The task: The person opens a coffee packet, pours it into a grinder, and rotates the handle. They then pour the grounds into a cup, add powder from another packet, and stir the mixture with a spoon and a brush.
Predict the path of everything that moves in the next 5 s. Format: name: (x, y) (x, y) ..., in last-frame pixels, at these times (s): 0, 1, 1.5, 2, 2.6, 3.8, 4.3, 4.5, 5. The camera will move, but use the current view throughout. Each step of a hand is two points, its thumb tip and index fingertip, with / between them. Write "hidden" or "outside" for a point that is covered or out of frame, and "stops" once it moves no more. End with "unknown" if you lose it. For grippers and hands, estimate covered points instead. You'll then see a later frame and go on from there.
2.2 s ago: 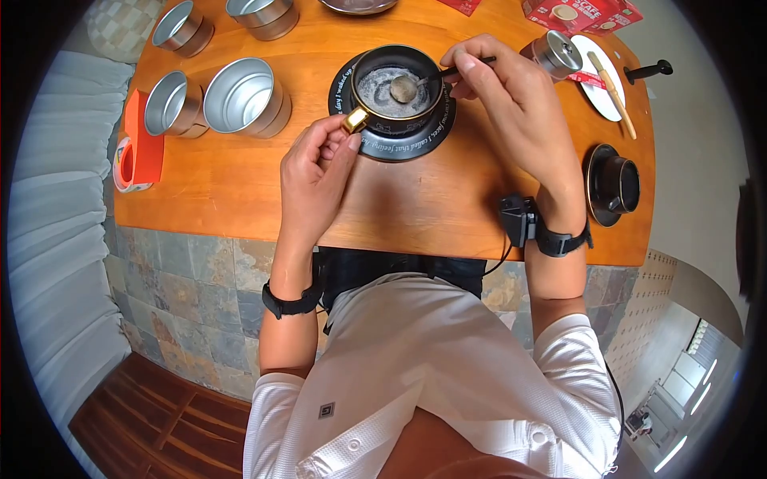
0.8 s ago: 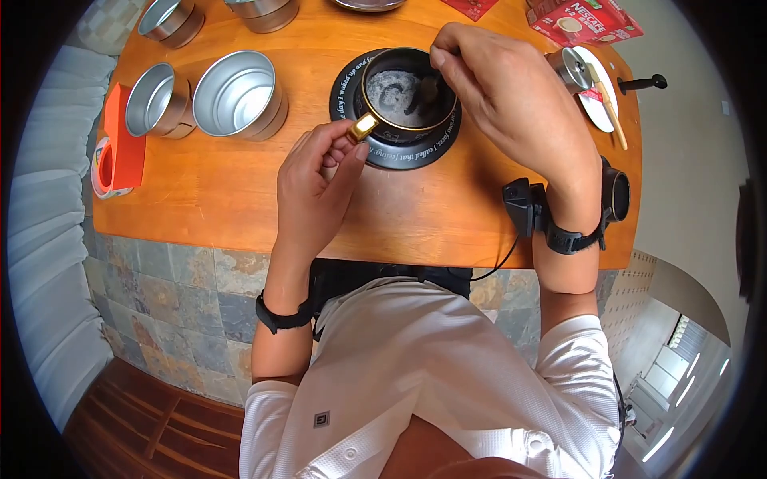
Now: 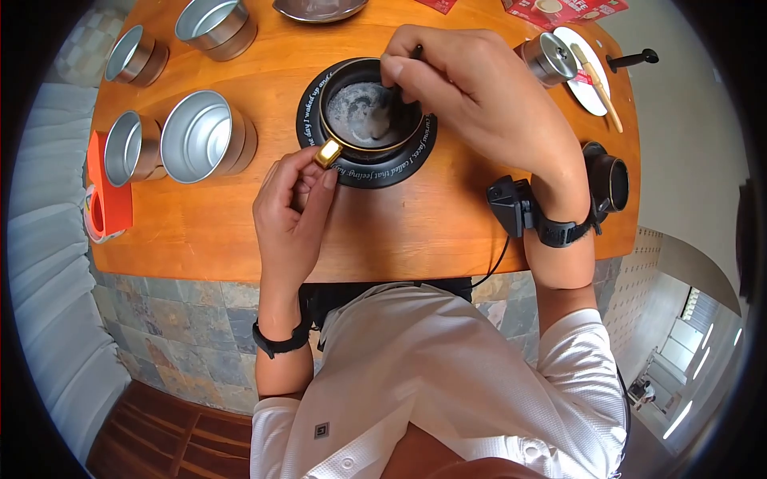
small spoon with black handle: (394, 92) (424, 107) (408, 125) (404, 125) (398, 116) (434, 121) (423, 98) (421, 117) (403, 95)
right hand: (394, 61)/(401, 65) (436, 92)/(423, 90) (428, 115)/(414, 109) (426, 111)/(415, 103) (418, 120)/(406, 110) (446, 102)/(439, 105) (432, 100)/(434, 95) (430, 103)/(435, 99) (414, 103)/(414, 92)

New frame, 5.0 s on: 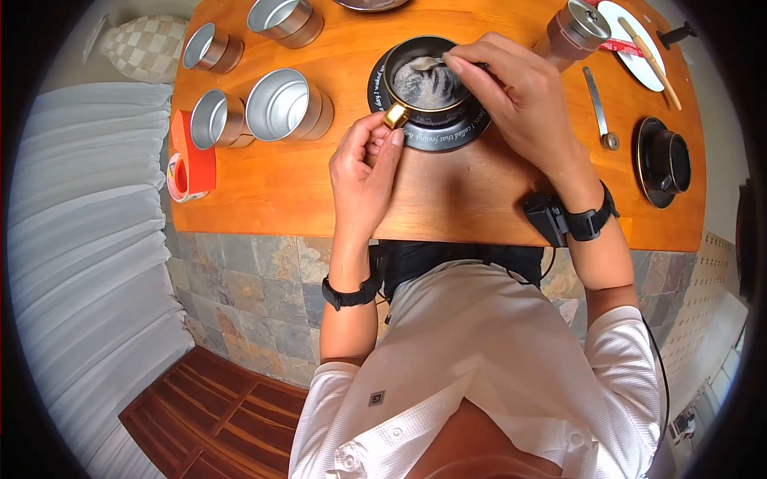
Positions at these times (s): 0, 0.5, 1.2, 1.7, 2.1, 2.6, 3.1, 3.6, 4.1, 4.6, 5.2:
small spoon with black handle: (448, 60) (452, 65) (454, 73) (453, 66) (447, 68) (458, 62) (467, 79) (462, 58) (463, 71) (469, 76) (470, 70)
left hand: (400, 135)/(389, 119) (400, 135)/(389, 119) (395, 134)/(388, 117) (399, 133)/(390, 118) (400, 134)/(390, 117) (400, 134)/(389, 118) (400, 135)/(389, 119) (401, 140)/(390, 121) (403, 142)/(392, 122) (403, 145)/(392, 123) (402, 150)/(393, 127)
right hand: (458, 65)/(459, 58) (461, 69)/(458, 62) (468, 69)/(463, 69) (466, 69)/(462, 63) (463, 77)/(459, 71) (473, 62)/(467, 56) (479, 69)/(476, 68) (475, 63)/(474, 58) (474, 69)/(473, 64) (486, 66)/(480, 64) (494, 62)/(483, 56)

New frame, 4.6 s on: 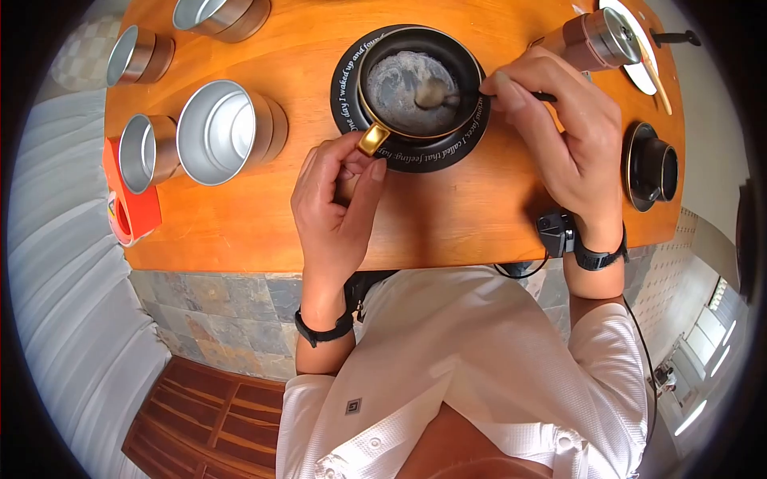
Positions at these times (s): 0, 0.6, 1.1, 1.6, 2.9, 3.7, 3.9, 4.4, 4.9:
black cup with gold handle: (418, 86) (419, 88) (412, 94) (399, 92) (408, 94) (414, 91) (417, 90) (420, 89) (423, 85)
small spoon with black handle: (482, 96) (483, 87) (471, 74) (461, 94) (476, 66) (478, 82) (474, 73) (474, 66) (460, 60)
right hand: (507, 86)/(498, 81) (519, 81)/(503, 70) (492, 82)/(483, 73) (473, 96)/(474, 87) (498, 58)/(499, 57) (507, 71)/(498, 72) (510, 55)/(496, 61) (486, 45)/(484, 58) (467, 27)/(469, 41)

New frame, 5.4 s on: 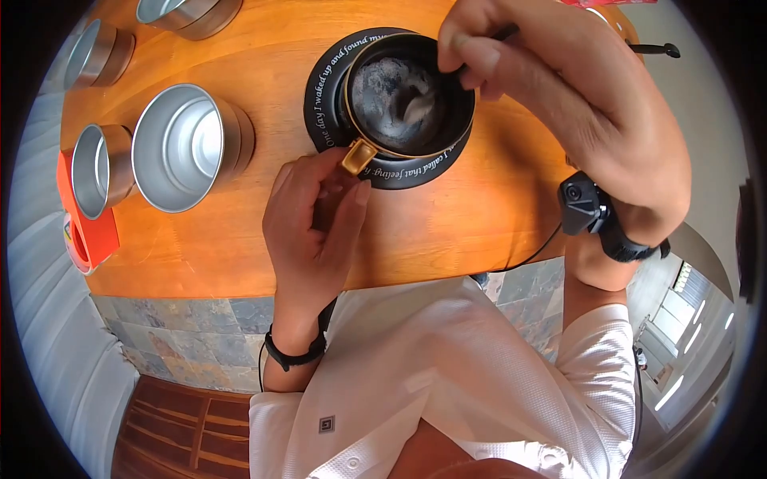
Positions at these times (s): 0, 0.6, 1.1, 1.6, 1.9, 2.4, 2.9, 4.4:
small spoon with black handle: (455, 75) (460, 49) (463, 81) (460, 87) (493, 92) (449, 108) (476, 96) (493, 105)
left hand: (358, 188)/(345, 160) (362, 184)/(352, 162) (345, 177)/(341, 151) (354, 178)/(345, 156) stops
right hand: (470, 32)/(482, 45) (483, 31)/(492, 31) (483, 80)/(482, 70) (487, 98)/(479, 75) (514, 93)/(505, 75) (460, 100)/(464, 87) (494, 94)/(487, 81) (503, 106)/(497, 97)

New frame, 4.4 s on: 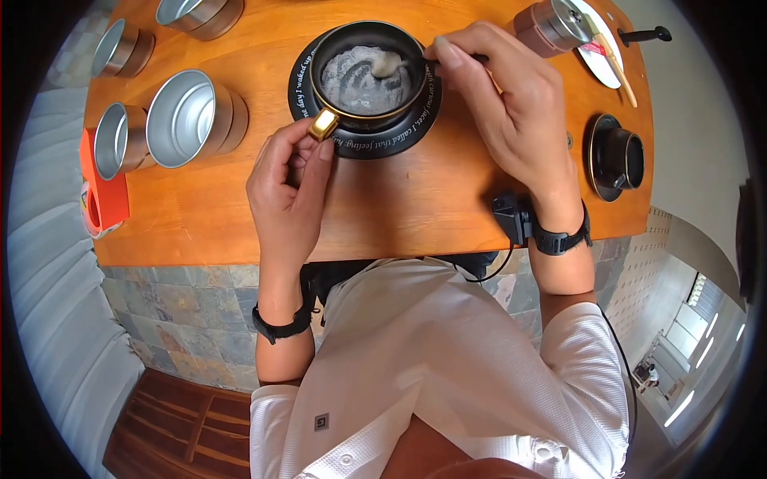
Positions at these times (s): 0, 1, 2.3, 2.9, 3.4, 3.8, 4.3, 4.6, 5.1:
black cup with gold handle: (367, 77) (364, 84) (411, 113) (405, 123) (413, 134) (417, 128) (429, 126) stops
small spoon with black handle: (428, 61) (410, 66) (391, 67) (388, 64) (398, 80) (392, 75) (424, 76) (438, 74) (520, 74)
left hand: (328, 147)/(319, 127) (327, 143)/(318, 123) (331, 125)/(328, 134) (343, 142)/(348, 151) (388, 152)/(380, 169) (365, 145)/(371, 147) (370, 144)/(372, 152) (357, 135)/(361, 140) (345, 149)/(347, 143)
right hand: (434, 59)/(435, 56) (420, 64)/(432, 72) (442, 89)/(421, 59) (444, 76)/(429, 58) (442, 89)/(421, 79) (451, 72)/(422, 73) (506, 76)/(468, 77) (530, 78)/(490, 76) (637, 131)/(603, 109)

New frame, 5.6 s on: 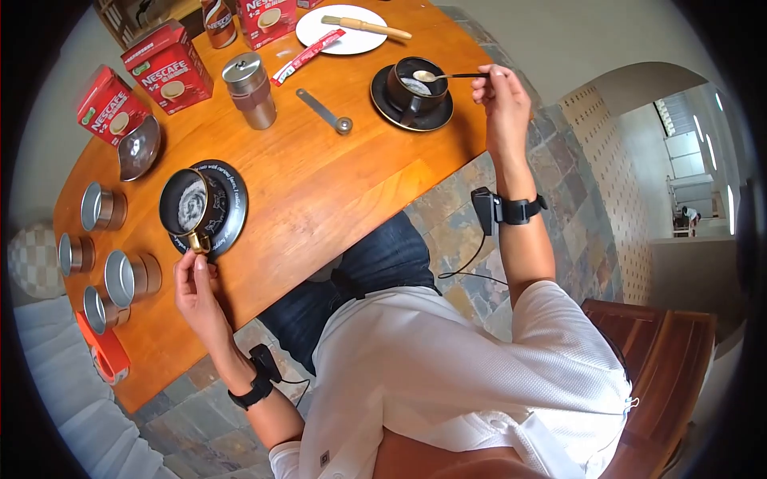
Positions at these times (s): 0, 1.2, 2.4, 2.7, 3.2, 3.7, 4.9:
black cup with gold handle: (193, 204) (163, 248) (129, 236) (108, 244) (108, 249) (104, 253) (102, 255)
small spoon with black handle: (453, 75) (425, 93) stops
left hand: (199, 259)/(198, 250) (174, 297)/(168, 283) (167, 311)/(165, 306) stops
right hand: (497, 68)/(479, 67) (189, 267)/(192, 263) (147, 234)/(161, 251) (114, 228)/(132, 234) (113, 246)/(133, 245) (111, 257)/(127, 247) (112, 264)/(127, 248)

